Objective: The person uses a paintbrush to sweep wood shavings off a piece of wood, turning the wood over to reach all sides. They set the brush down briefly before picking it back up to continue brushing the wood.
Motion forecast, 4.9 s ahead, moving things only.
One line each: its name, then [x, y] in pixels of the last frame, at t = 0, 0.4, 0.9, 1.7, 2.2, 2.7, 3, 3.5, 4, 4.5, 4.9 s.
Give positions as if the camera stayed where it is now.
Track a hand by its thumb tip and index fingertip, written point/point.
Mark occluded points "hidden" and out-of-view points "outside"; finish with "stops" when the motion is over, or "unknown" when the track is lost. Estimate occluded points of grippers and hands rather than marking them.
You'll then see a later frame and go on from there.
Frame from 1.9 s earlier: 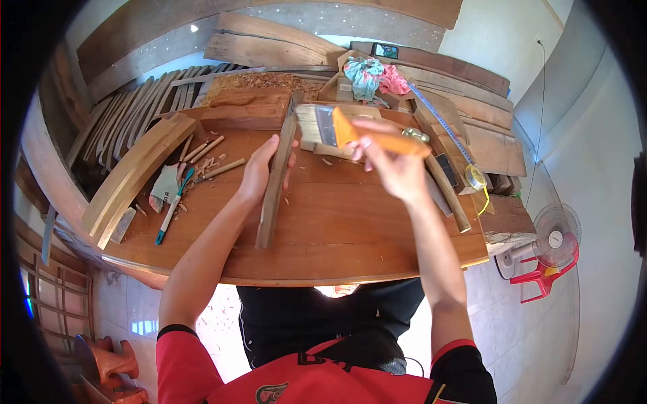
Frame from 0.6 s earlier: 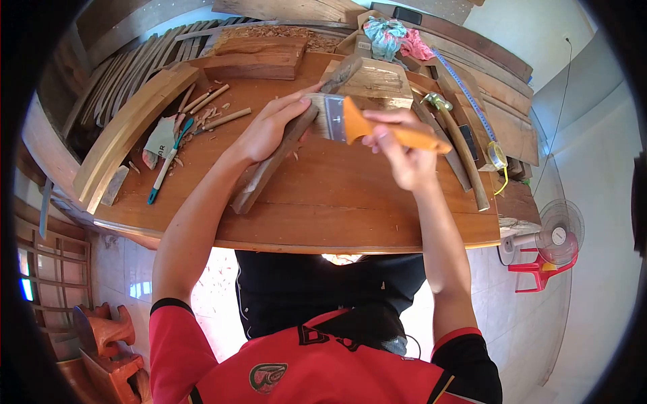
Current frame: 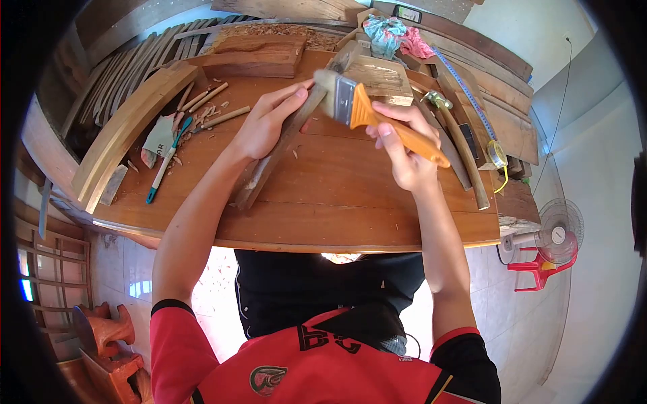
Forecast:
orange-handled paintbrush: [371, 115] [434, 84] [417, 86] [394, 82] [335, 132] [304, 194] [372, 106] [342, 69] [322, 137] [318, 140] [306, 74]
long dark wood piece with a knot: [290, 134] [303, 124] [300, 119] [298, 124] [287, 113] [267, 97] [279, 86] [276, 83] [264, 72] [252, 74] [243, 88]
left hand: [307, 90]/[321, 83] [311, 94]/[324, 81] [307, 90]/[318, 77] [305, 86]/[319, 72] [283, 71]/[305, 71] [250, 62]/[284, 77] [259, 32]/[292, 32] [261, 7]/outside [231, 4]/outside [212, 4]/outside [191, 9]/outside
right hand: [383, 122]/[379, 108] [446, 97]/[438, 82] [437, 98]/[424, 83] [395, 110]/[402, 88] [348, 156]/[341, 136] [317, 203]/[304, 192] [382, 106]/[371, 94] [370, 103]/[360, 68] [334, 145]/[323, 135] [333, 156]/[325, 139] [326, 85]/[324, 67]

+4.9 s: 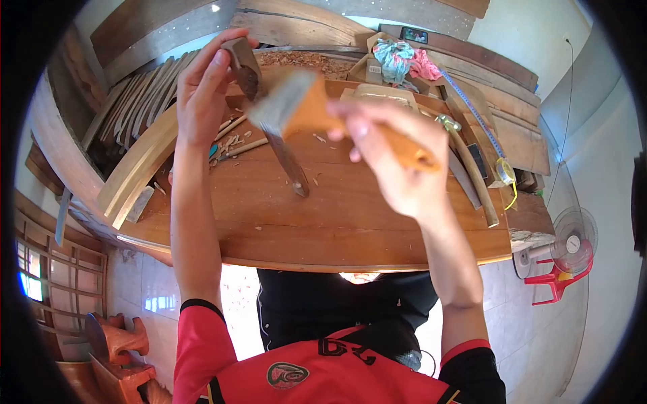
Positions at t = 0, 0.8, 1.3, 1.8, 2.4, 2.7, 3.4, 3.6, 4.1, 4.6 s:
orange-handled paintbrush: [323, 115] [366, 179] [367, 194] stops
long dark wood piece with a knot: [269, 126] [264, 120] [264, 122] [269, 136] [263, 133] [266, 138] [263, 133] [263, 134] [246, 111] [251, 111]
left hand: [218, 52]/[243, 30] [201, 57]/[222, 36] [200, 54]/[223, 33] [198, 50]/[223, 24] [199, 49]/[220, 28] [197, 56]/[218, 29] [190, 55]/[217, 29] [200, 46]/[219, 27] [198, 51]/[219, 37] [201, 55]/[214, 39]
right hand: [341, 129]/[339, 113] [377, 202]/[374, 184] [385, 255]/[390, 216] [409, 389]/[406, 389] [427, 364]/[434, 360] [428, 396]/[427, 403] [403, 380]/[398, 370] [402, 375]/[400, 366] [415, 363]/[415, 355] [450, 372]/[449, 367]

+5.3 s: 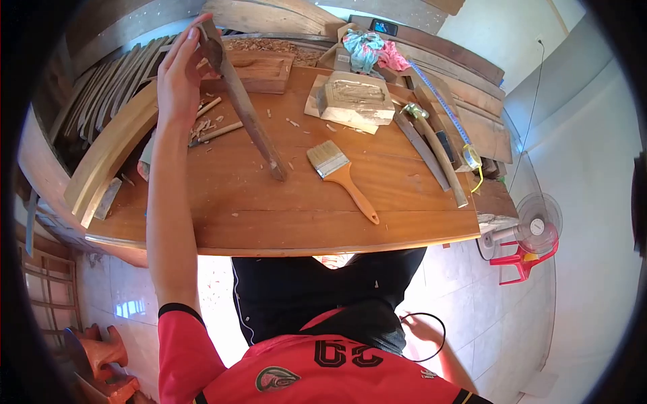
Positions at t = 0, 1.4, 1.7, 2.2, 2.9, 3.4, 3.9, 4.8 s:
orange-handled paintbrush: [342, 177] [342, 177] [339, 180] [359, 78] [354, 77] [314, 198] [338, 94] [351, 44]
long dark wood piece with a knot: [242, 102] [272, 99] [296, 96] [300, 97] [286, 95] [283, 92] [285, 107] [268, 86]
left hand: [191, 33]/[208, 16] [247, 23]/[265, 8] [297, 24]/[311, 11] [305, 15]/[322, 10] [280, 18]/[300, 11] [275, 17]/[293, 9] [276, 16]/[296, 8] [256, 14]/[280, 5]
right hand: [400, 322]/[396, 314] [411, 242]/[413, 222] [348, 198]/[341, 183] [353, 127]/[362, 99] [349, 135]/[338, 98] [321, 225]/[311, 210] [354, 117]/[343, 90] [364, 52]/[347, 29]

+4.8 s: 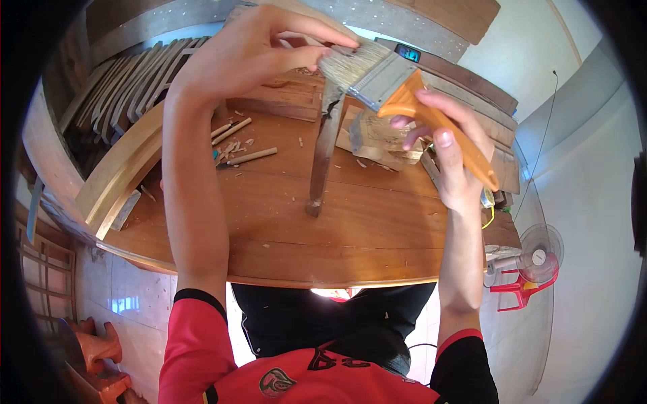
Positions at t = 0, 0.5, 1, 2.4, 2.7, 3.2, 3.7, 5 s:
orange-handled paintbrush: [409, 103] [406, 152] [403, 183] [384, 139] [361, 210] [423, 107] [455, 99] [386, 165]
long dark wood piece with a knot: [327, 136] [339, 145] [351, 153] [328, 147] [339, 128] [336, 136] [347, 136] [336, 135]

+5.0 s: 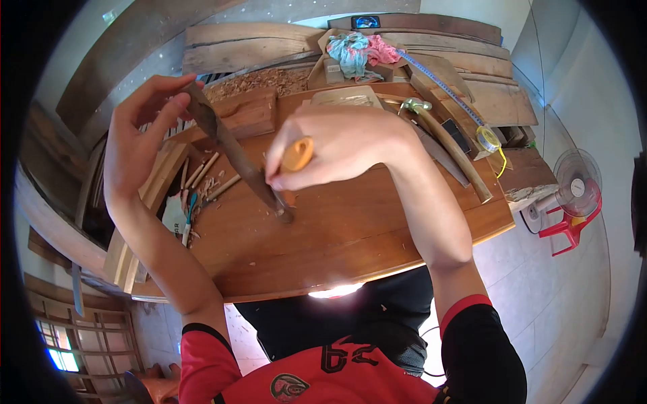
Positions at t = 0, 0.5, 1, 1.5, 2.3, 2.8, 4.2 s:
orange-handled paintbrush: [291, 160] [255, 127] [294, 188] [296, 197] [308, 217] [292, 173] [272, 144]
long dark wood piece with a knot: [236, 154] [240, 170] [229, 153] [224, 151] [226, 167] [229, 188] [224, 175]
left hand: [184, 97]/[192, 80] [178, 98]/[183, 87] [181, 103]/[189, 90] [182, 101]/[188, 87] [187, 111]/[201, 91] [193, 111]/[210, 93] [189, 109]/[204, 94]
right hand: [281, 178]/[275, 171] [255, 144]/[248, 133] [295, 193]/[289, 189] [308, 213]/[295, 197] [316, 224]/[308, 209] [306, 216]/[306, 173] [285, 176]/[286, 138]

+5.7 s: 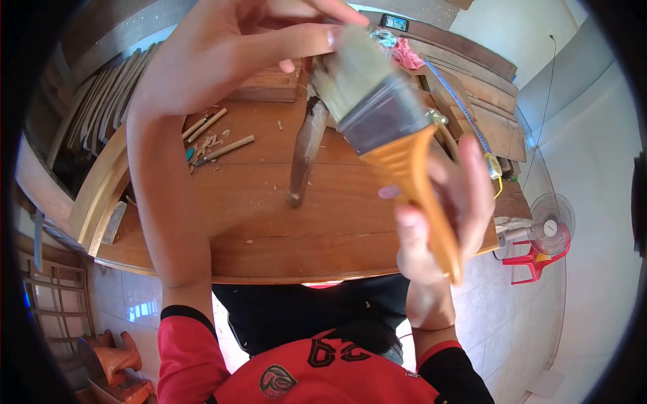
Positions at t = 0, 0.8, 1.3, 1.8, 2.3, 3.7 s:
orange-handled paintbrush: [402, 157] [362, 148] [390, 133] [328, 210] [339, 166] [385, 93]
long dark wood piece with a knot: [310, 131] [301, 123] [308, 125] [293, 112] [294, 122] [293, 125]
left hand: [341, 39]/[349, 27] [305, 26]/[320, 24] [300, 23]/[320, 19] [274, 19]/[291, 16] [281, 25]/[300, 22] [273, 33]/[296, 20]
right hand: [389, 205]/[420, 156] [355, 191]/[375, 150] [387, 170]/[398, 126] [339, 223]/[328, 202] [346, 200]/[350, 166] [391, 160]/[404, 102]

